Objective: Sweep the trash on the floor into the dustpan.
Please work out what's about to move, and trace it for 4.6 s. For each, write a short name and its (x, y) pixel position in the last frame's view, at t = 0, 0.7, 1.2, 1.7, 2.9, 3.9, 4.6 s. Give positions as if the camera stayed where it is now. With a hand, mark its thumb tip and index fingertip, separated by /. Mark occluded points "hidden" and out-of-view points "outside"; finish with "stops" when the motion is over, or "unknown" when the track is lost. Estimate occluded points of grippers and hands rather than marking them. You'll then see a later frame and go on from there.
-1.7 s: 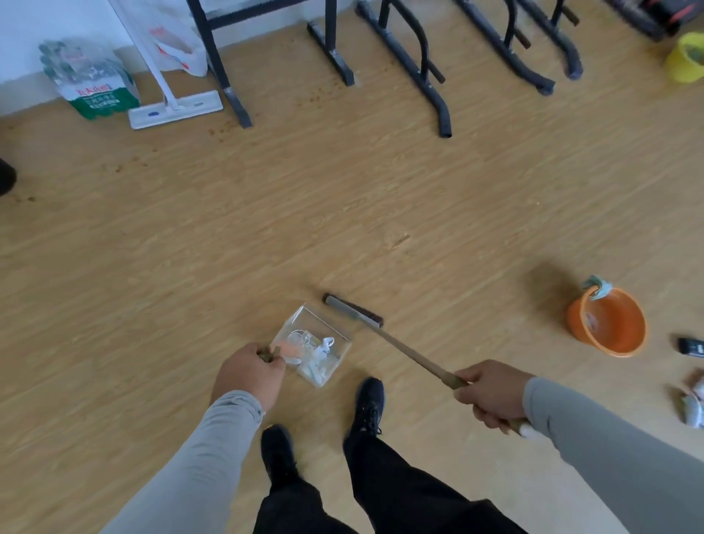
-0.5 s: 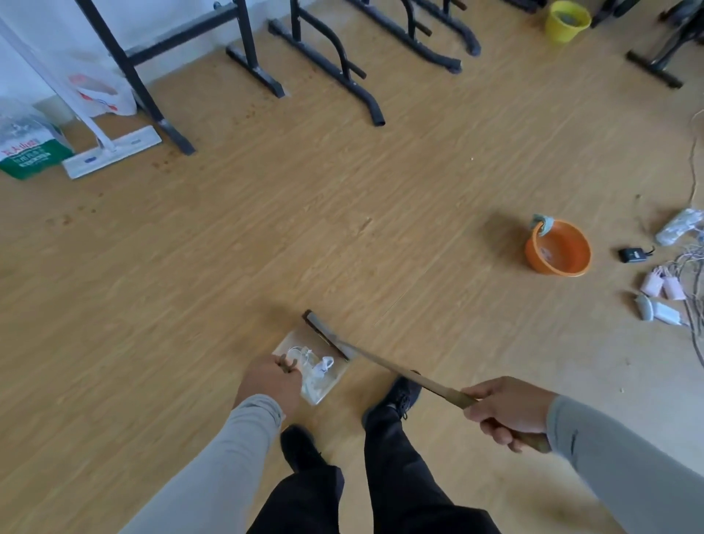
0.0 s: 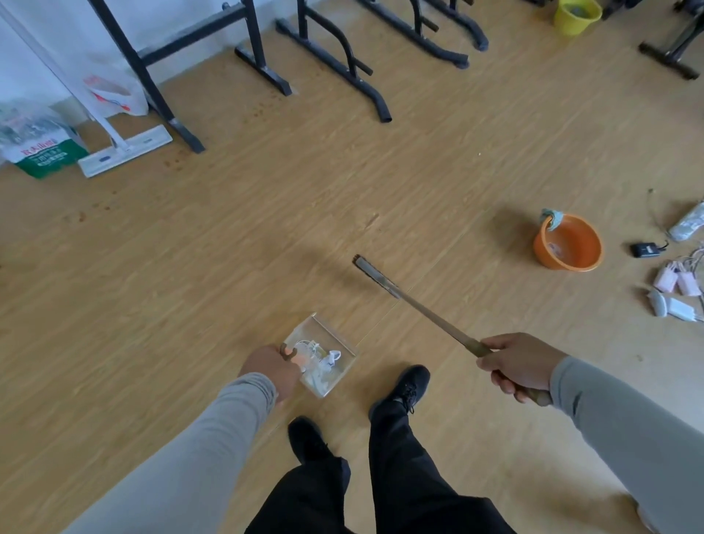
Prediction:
long-handled broom: (424, 310) (415, 354) (518, 333) (588, 244) (628, 50) (568, 52) (550, 52)
clear long-handled dustpan: (320, 356) (318, 357) (361, 350) (468, 247) (525, 53) (517, 56) (510, 60)
left hand: (292, 368)/(292, 369) (285, 373)/(285, 373) (310, 353)/(302, 357) (416, 243)/(404, 247) (474, 91)/(466, 87) (506, 55)/(503, 58) (501, 57)/(495, 64)
right hand: (486, 364)/(479, 343) (509, 411)/(493, 400) (566, 383)/(561, 394) (624, 286)/(621, 294) (673, 83)/(680, 76) (603, 67)/(596, 77) (606, 55)/(588, 63)

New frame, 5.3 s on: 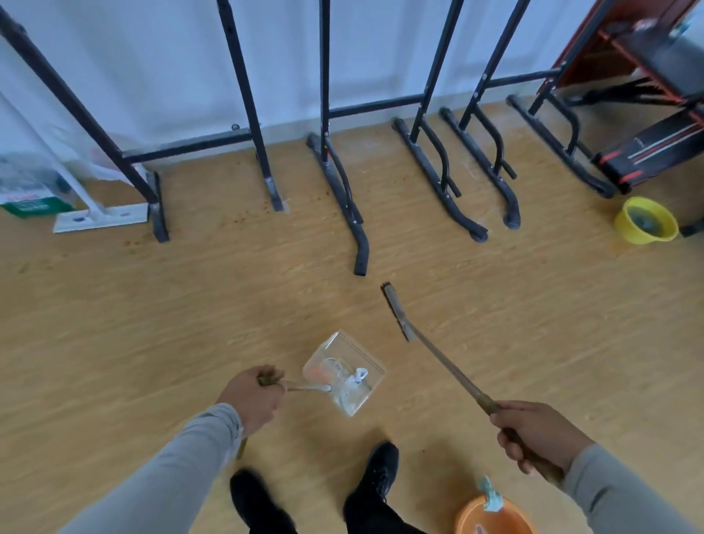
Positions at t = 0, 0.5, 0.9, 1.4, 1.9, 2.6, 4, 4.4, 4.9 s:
long-handled broom: (440, 356) (331, 378) (282, 359) (285, 279) (383, 173) (442, 87) (452, 92) (446, 77) (441, 95)
clear long-handled dustpan: (343, 373) (178, 384) (89, 378) (134, 301) (264, 183) (368, 71) (444, 78) (442, 86) (433, 80)
left hand: (283, 393)/(281, 384) (104, 420)/(105, 404) (6, 416)/(12, 406) (58, 331)/(60, 327) (199, 191)/(195, 192) (323, 65)/(319, 71) (435, 92)/(431, 91) (432, 100)/(428, 101) (431, 96)/(427, 95)
right hand: (498, 424)/(487, 418) (378, 415)/(375, 428) (326, 393)/(326, 408) (329, 305)/(327, 320) (420, 205)/(413, 211) (475, 108)/(473, 114) (490, 102)/(476, 110) (482, 86)/(476, 92) (485, 92)/(475, 97)

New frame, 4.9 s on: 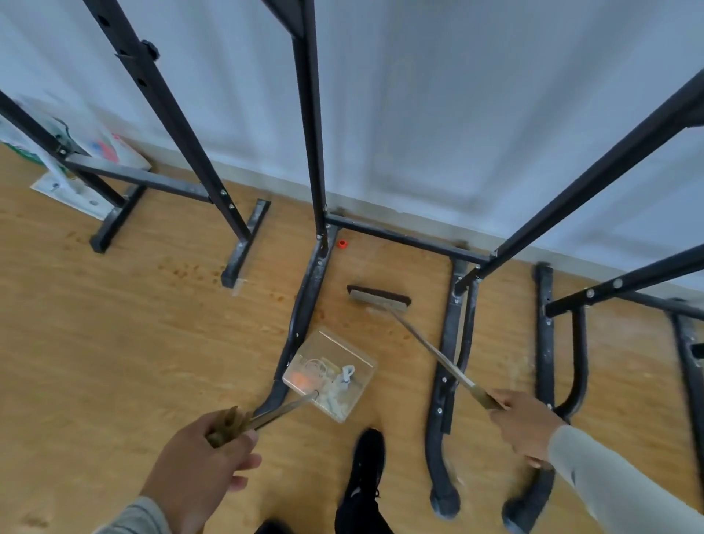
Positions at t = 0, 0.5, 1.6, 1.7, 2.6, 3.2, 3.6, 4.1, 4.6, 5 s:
long-handled broom: (424, 340) (395, 270) (368, 332) (369, 357) (399, 429) (419, 459) outside (324, 454) outside outside
clear long-handled dustpan: (329, 374) (328, 356) (286, 429) (281, 438) (265, 512) outside outside outside outside outside
left hand: (256, 437)/(249, 427) (254, 435)/(248, 421) (201, 520)/(193, 502) (196, 531)/(191, 511) outside outside outside outside outside outside
right hand: (497, 414)/(484, 394) (425, 328)/(422, 317) (431, 403)/(417, 377) (446, 432)/(432, 395) outside/(455, 496) outside outside outside/(400, 501) outside outside

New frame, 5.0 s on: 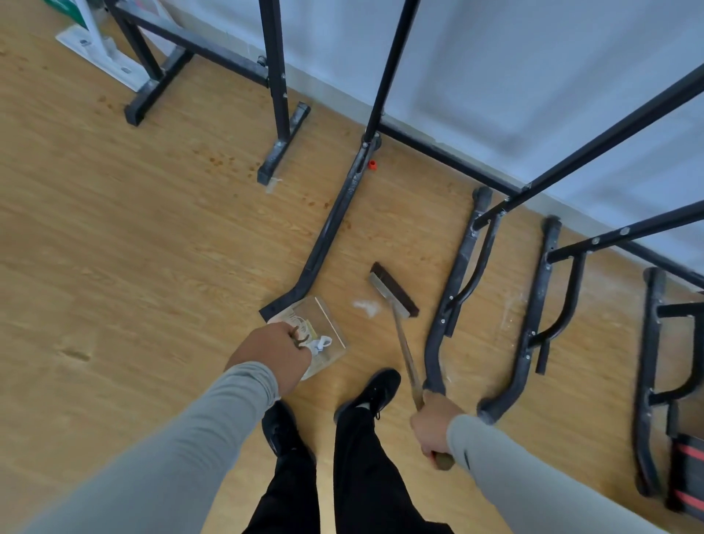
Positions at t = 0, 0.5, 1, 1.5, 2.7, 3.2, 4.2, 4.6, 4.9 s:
long-handled broom: (403, 341) (437, 336) (401, 386) (392, 383) (599, 349) (579, 503) (603, 447) outside outside
clear long-handled dustpan: (311, 337) (308, 338) (312, 347) (316, 353) (474, 421) (480, 429) (478, 428) (474, 450) (473, 459)
left hand: (301, 345)/(301, 347) (300, 344)/(297, 349) (295, 341)/(294, 347) (295, 350)/(294, 352) (435, 418)/(426, 407) (435, 430)/(426, 428) (437, 429)/(432, 423) (441, 442)/(438, 443) (441, 448)/(438, 452)
right hand: (427, 446)/(426, 446) (514, 424)/(498, 397) (501, 468)/(478, 437) (437, 474)/(423, 445) (614, 412)/(602, 407) outside outside/(681, 521) outside outside

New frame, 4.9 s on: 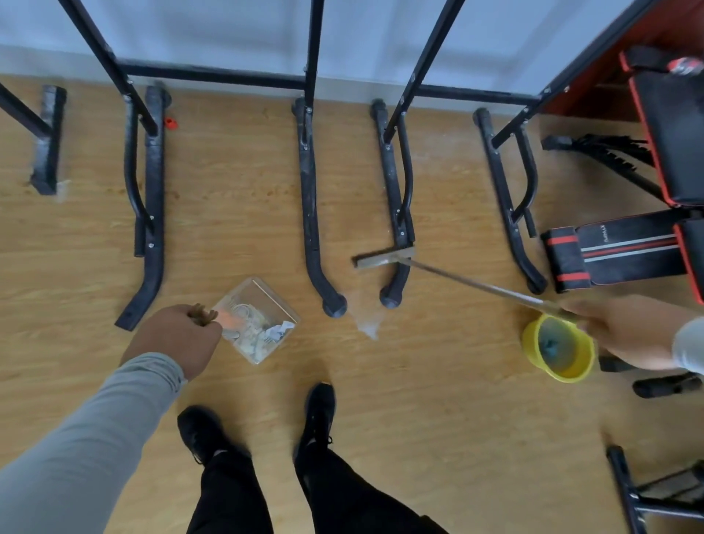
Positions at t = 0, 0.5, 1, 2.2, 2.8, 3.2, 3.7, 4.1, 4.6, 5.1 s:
long-handled broom: (468, 282) (401, 342) (391, 435) (418, 479) (369, 511) (350, 482) (366, 516) (316, 477) (343, 527) (151, 453)
clear long-handled dustpan: (254, 320) (268, 318) (238, 340) (263, 405) (271, 400) (254, 414) (244, 411) (244, 409) (176, 431) outside
left hand: (209, 326)/(209, 332) (215, 321)/(208, 323) (210, 332)/(204, 340) (227, 394)/(223, 387) (265, 373)/(258, 366) (232, 388)/(222, 391) (228, 388)/(222, 385) (229, 387)/(222, 379) (96, 425)/(112, 405) outside
right hand: (581, 314)/(555, 291) (466, 431)/(451, 412) outside outside outside outside outside outside outside (279, 524)/outside

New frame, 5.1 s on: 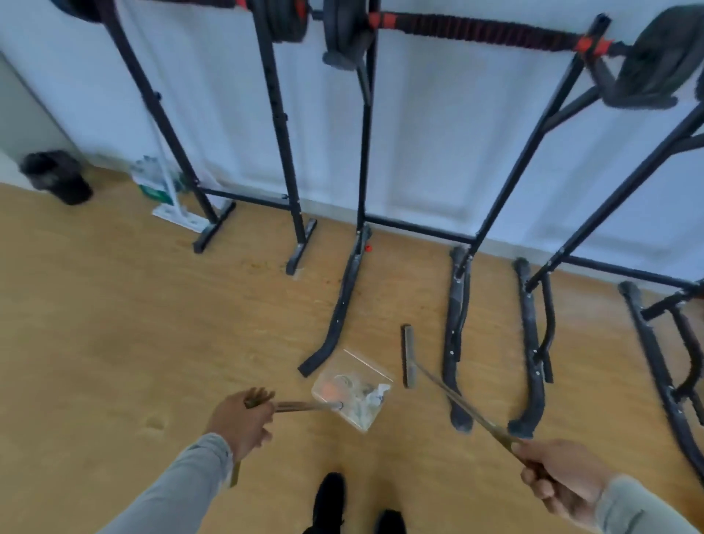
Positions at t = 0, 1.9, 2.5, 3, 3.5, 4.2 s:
long-handled broom: (453, 396) hidden hidden (217, 240) (203, 247) (214, 250)
clear long-handled dustpan: (353, 390) (177, 221) (179, 224) (129, 241) (140, 251) (137, 248)
left hand: (272, 407)/(270, 417) (124, 243)/(126, 246) (130, 235)/(131, 238) (99, 245)/(101, 247) (121, 245)/(125, 249) (126, 243)/(125, 247)

